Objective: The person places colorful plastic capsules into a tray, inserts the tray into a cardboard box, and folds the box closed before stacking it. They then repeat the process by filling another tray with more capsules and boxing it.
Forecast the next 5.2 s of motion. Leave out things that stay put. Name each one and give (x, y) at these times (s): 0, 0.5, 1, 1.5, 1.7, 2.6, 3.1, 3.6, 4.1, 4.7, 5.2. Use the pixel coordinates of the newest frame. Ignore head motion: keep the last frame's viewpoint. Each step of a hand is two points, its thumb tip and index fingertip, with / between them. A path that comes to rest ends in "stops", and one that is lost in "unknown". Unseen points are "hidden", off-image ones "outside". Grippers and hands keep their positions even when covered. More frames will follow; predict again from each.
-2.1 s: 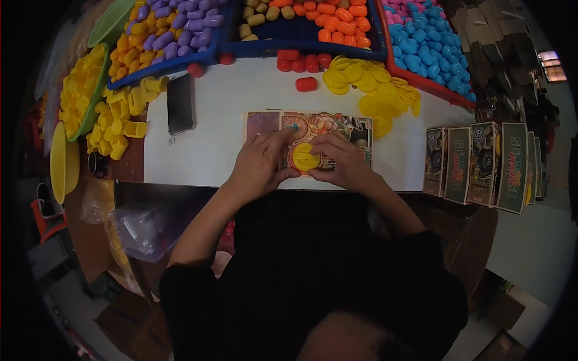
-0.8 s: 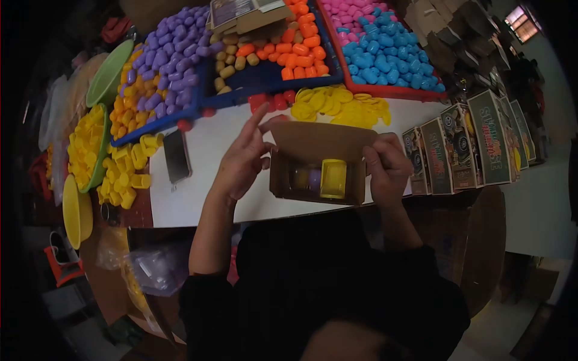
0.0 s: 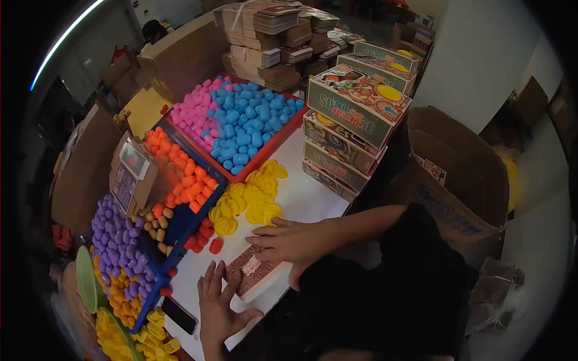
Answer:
printed cardboard toy box: (256, 271) (255, 270) (249, 270) (255, 260) (252, 264) (316, 193) (330, 159) (335, 153) (339, 149) stops
yellow plastic disc: hidden hidden hidden hidden hidden (297, 191) (314, 154) (325, 146) stops
clear plastic tray: hidden hidden hidden hidden hidden hidden hidden hidden (229, 311) (232, 284) (242, 298)
left hand: (260, 309)/(242, 282) (257, 287)/(236, 261) (254, 288)/(254, 288) (249, 288)/(248, 289) (237, 288)/(231, 289) outside outside outside (218, 346)/(215, 343) (159, 336)/(153, 333) (237, 319)/(234, 306)
right hand: (289, 274)/(263, 260) (269, 281)/(240, 257) (276, 275)/(243, 261) (294, 270)/(267, 223) (292, 277)/(267, 243) (315, 222)/(303, 203) (329, 185)/(320, 168) (333, 170)/(328, 156) (268, 311)/(247, 306) (267, 297)/(256, 292) (219, 249)/(214, 248)

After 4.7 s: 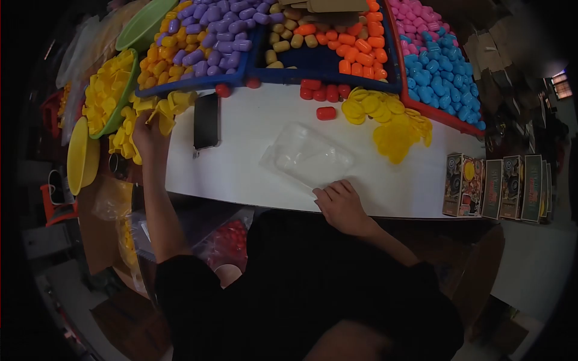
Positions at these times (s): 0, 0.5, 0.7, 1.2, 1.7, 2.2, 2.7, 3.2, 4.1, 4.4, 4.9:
clear plastic tray: (307, 160) (304, 182) (310, 189) (314, 145) (312, 146) (311, 144) (310, 144) (308, 144) (311, 151) stops
yellow plastic cup: hidden (285, 187) (294, 202) (292, 152) (293, 149) (291, 148) (289, 148) (284, 149) (283, 159) stops
red plastic capsule: (326, 113) hidden hidden hidden hidden hidden hidden hidden (338, 156) (335, 159) (330, 164)
pink plastic capsule: hidden hidden hidden hidden hidden hidden hidden hidden (325, 163) (326, 165) (313, 163)
left hand: (163, 121)/(160, 113) (271, 191)/(290, 181) (290, 214)/(295, 198) (279, 163)/(283, 154) (280, 166)/(287, 157) (280, 168)/(286, 159) (280, 166)/(284, 159) (282, 166)/(283, 160) (282, 160)/(285, 154) stops
right hand: (319, 205)/(318, 191) (325, 119)/(321, 113) (334, 120)/(331, 112) (410, 39)/(421, 37) (402, 50)/(405, 33) (401, 33)/(402, 35) (403, 39)/(402, 34) (408, 39)/(408, 37) (329, 172)/(319, 157) (331, 172)/(321, 157) (330, 177)/(319, 158)

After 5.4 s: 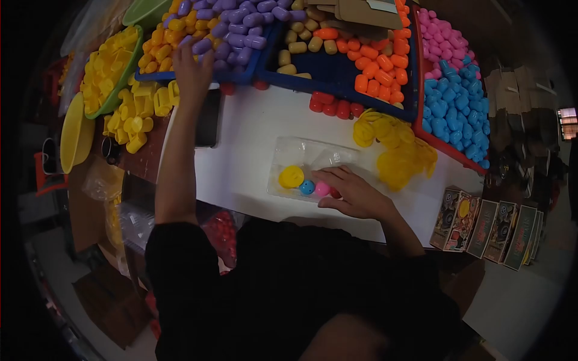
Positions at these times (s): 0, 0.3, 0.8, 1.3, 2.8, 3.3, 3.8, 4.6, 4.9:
purple plastic capsule: hidden hidden (159, 43) (217, 113) (310, 163) stops
amber yellow plastic capsule: hidden hidden hidden (230, 87) (297, 173) stops
printed cardboard toy box: outside outside outside outside outside (365, 36) (402, 187) (385, 208) (395, 211)
left hand: (212, 53)/(200, 42) (188, 22)/(185, 12) (156, 27)/(163, 22) (212, 84)/(231, 75) (323, 151)/(324, 140) (365, 90)/(343, 37) (391, 223)/(413, 172) (397, 254)/(407, 218) (375, 249)/(395, 241)
right hand: (320, 205)/(315, 176) (358, 184)/(357, 153) (350, 91)/(345, 77) (298, 82)/(303, 72) (381, 77)/(398, 60) (419, 87)/(438, 72) (427, 222)/(461, 199) (387, 257)/(422, 221) (404, 260)/(441, 217)

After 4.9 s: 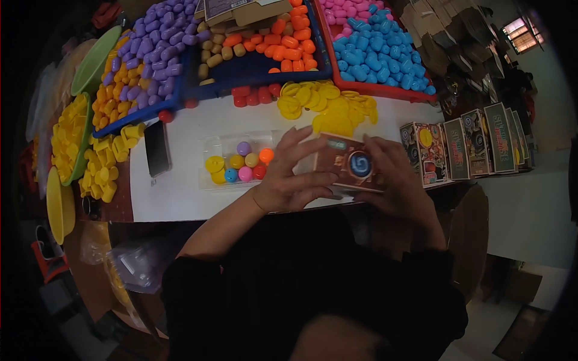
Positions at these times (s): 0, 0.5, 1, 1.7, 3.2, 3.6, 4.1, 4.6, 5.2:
clear plastic tray: (238, 160) (238, 160) (248, 160) (233, 171) (218, 176) (229, 181) hidden hidden hidden
yellow plastic cup: (215, 166) (215, 166) hidden hidden (206, 183) (221, 189) hidden hidden hidden
red plastic capsule: (259, 171) (259, 171) (259, 171) (253, 183) (246, 189) hidden hidden hidden hidden
pink plastic capsule: (245, 174) (245, 174) (244, 172) (237, 182) (234, 188) (248, 190) hidden hidden hidden
blue plastic capsule: (230, 175) (230, 175) hidden hidden (224, 187) (240, 191) hidden hidden hidden
purple plastic capsule: (244, 148) (244, 148) hidden hidden (239, 161) (249, 163) hidden hidden hidden
amber yellow plastic capsule: (237, 162) (237, 162) hidden hidden (231, 174) (246, 177) hidden hidden hidden
orange plastic capsule: (266, 155) (266, 155) (266, 156) (264, 171) hidden hidden hidden hidden hidden
tan plastic capsule: (251, 160) (251, 160) (251, 160) (249, 170) (244, 175) hidden hidden hidden hidden
printed cardboard toy box: (350, 165) (353, 179) (336, 171) (304, 170) (273, 171) (274, 170) (265, 178) (264, 178) (270, 157)
left hand: (326, 198)/(331, 176) (316, 193)/(327, 188) (241, 191)/(255, 128) (230, 197)/(253, 143) (205, 183)/(205, 180) (219, 185)/(219, 188) (232, 172)/(246, 175) (213, 166)/(224, 164) (267, 197)/(265, 170)
right hand: (363, 199)/(377, 136) (407, 198)/(421, 174) (312, 187)/(309, 185) (283, 186)/(282, 184) (257, 193)/(254, 189) (256, 194)/(255, 191) (276, 213)/(266, 180) (285, 186)/(277, 164) (293, 100)/(295, 98)

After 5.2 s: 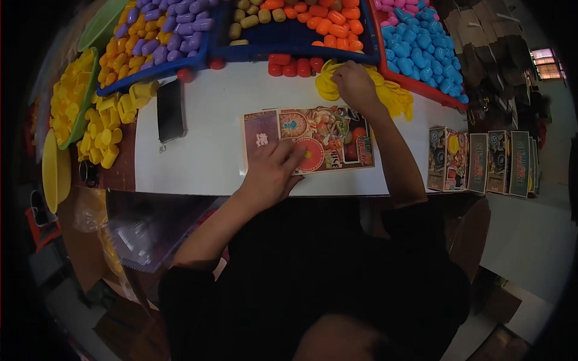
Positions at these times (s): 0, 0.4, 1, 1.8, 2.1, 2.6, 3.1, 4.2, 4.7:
printed cardboard toy box: (318, 140) (319, 137) (322, 140) (316, 141) (315, 144) (315, 143) (337, 140) (310, 144) (316, 152)
yellow plastic disc: hidden (318, 148) (307, 156) (309, 156) (305, 156) (305, 156) hidden hidden hidden
left hand: (298, 181)/(303, 152) (296, 175)/(302, 136) (297, 162)/(295, 141) (287, 140)/(279, 110) (271, 138)/(257, 113) (254, 123)/(243, 108) (275, 103)/(272, 64) (302, 174)/(329, 120) (237, 167)/(192, 83)
right hand: (337, 80)/(339, 78) (324, 163)/(328, 146) (313, 165)/(317, 150) (325, 157)/(325, 140) (312, 169)/(317, 151) (334, 192)/(328, 186) (377, 148)/(376, 133) (335, 173)/(333, 134) (363, 169)/(368, 124)

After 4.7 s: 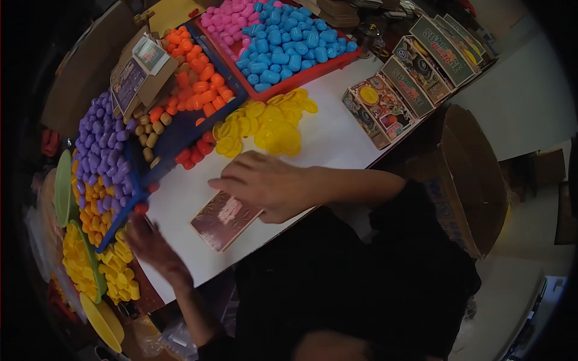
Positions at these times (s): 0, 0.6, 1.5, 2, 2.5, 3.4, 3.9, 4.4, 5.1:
printed cardboard toy box: (228, 215) (390, 97) stops
clear plastic tray: hidden hidden (182, 258) (225, 224) (222, 220) (218, 213) (217, 214) (218, 211) (214, 207)
yellow plastic cup: hidden hidden hidden hidden (151, 266) (215, 233) (214, 236) (213, 232) (211, 230)
left hand: (164, 266)/(125, 234) (190, 347)/(185, 349) (181, 304)/(185, 301) (132, 278)/(125, 296) (152, 270)/(156, 275) (208, 243)/(207, 230) (211, 242)/(208, 235) (210, 239)/(210, 233) (206, 237)/(205, 230)
right hand: (258, 206)/(224, 180) (427, 124)/(431, 107) (241, 256)/(225, 247) (253, 240)/(243, 236) (248, 232)/(240, 232) (186, 168)/(182, 165) (204, 55)/(217, 51) (245, 47)/(246, 46) (256, 50)/(261, 40)

